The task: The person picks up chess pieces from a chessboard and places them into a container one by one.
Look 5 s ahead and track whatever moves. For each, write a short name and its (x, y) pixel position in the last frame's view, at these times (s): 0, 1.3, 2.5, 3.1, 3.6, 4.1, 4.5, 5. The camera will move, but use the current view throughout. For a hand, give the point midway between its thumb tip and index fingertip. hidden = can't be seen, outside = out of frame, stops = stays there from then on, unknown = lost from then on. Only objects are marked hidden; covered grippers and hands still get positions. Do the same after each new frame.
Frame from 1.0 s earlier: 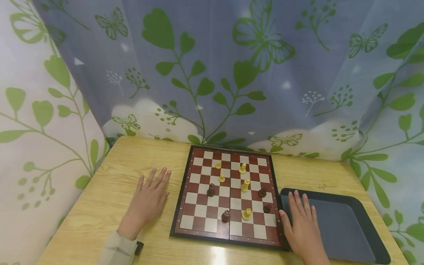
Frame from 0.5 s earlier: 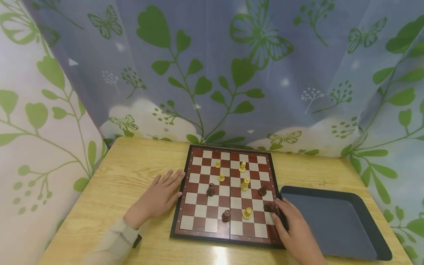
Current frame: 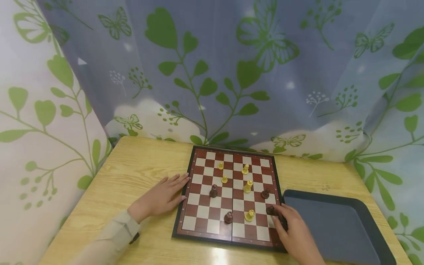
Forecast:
dark brown chess pawn: (270, 210) (270, 210) (268, 217) (270, 215) (268, 216) (271, 217) (272, 218) (287, 214)
right hand: (269, 207) (265, 207) (264, 212) (266, 209) (265, 210) (267, 211) (269, 212) (282, 209)

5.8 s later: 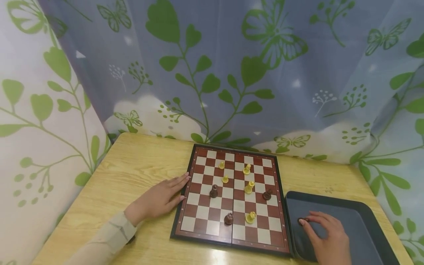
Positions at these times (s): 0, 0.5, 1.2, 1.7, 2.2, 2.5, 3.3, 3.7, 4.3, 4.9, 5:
dark brown chess pawn: (302, 221) (318, 219) (326, 225) (329, 228) (333, 227) hidden hidden hidden (339, 253) stops
right hand: (299, 216) (313, 212) (321, 219) (325, 221) (328, 221) (330, 222) (307, 218) (294, 210) (272, 191) (265, 190) (264, 190)

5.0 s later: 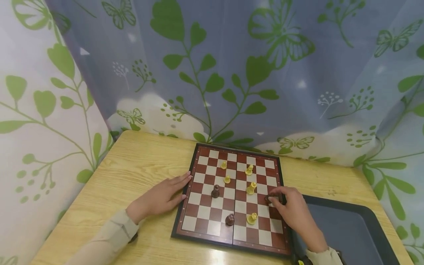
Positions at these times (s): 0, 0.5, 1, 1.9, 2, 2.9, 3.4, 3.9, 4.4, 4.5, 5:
dark brown chess knight: (268, 199) (274, 202) (287, 215) (303, 219) (304, 220) (317, 230) (326, 233) (328, 231) (333, 236) (334, 236) (337, 235)
right hand: (266, 192) (273, 196) (285, 209) (300, 212) (301, 213) (314, 222) (325, 225) (326, 224) (333, 228) (335, 229) (338, 227)

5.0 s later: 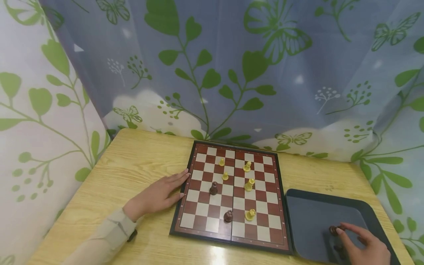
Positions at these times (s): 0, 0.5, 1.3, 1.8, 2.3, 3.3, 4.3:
dark brown chess knight: (335, 230) (336, 246) stops
yellow chess piece: (250, 215) (250, 215) (250, 215) (250, 215) (250, 215) (250, 213) (261, 220)
right hand: (335, 222) (336, 221) (310, 210) (270, 206) (248, 209) (249, 210) (258, 215)

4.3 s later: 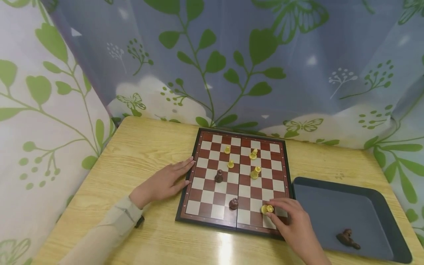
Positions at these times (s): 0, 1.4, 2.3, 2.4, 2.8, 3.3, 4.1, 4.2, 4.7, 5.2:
yellow chess piece: (267, 209) (274, 210) (289, 209) (291, 208) (300, 210) (312, 211) (328, 211) (331, 212) (335, 215) (338, 214)
right hand: (264, 205) (272, 206) (287, 205) (289, 205) (298, 203) (310, 205) (324, 205) (326, 206) (333, 209) (335, 208)

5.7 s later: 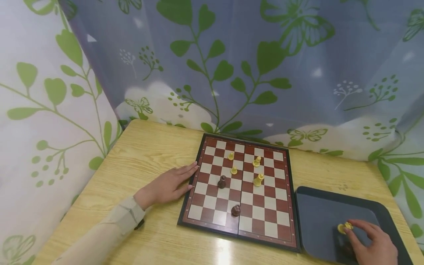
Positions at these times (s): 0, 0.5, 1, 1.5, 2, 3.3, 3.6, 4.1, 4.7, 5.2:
tall dark brown chess piece: (236, 211) (236, 211) (236, 211) (236, 211) (236, 211) (236, 211) (236, 211) (236, 212) (244, 211) (260, 220)
right hand: (341, 221) (343, 221) (341, 219) (337, 215) (316, 208) (256, 207) (240, 207) (234, 206) (244, 208) (259, 213)

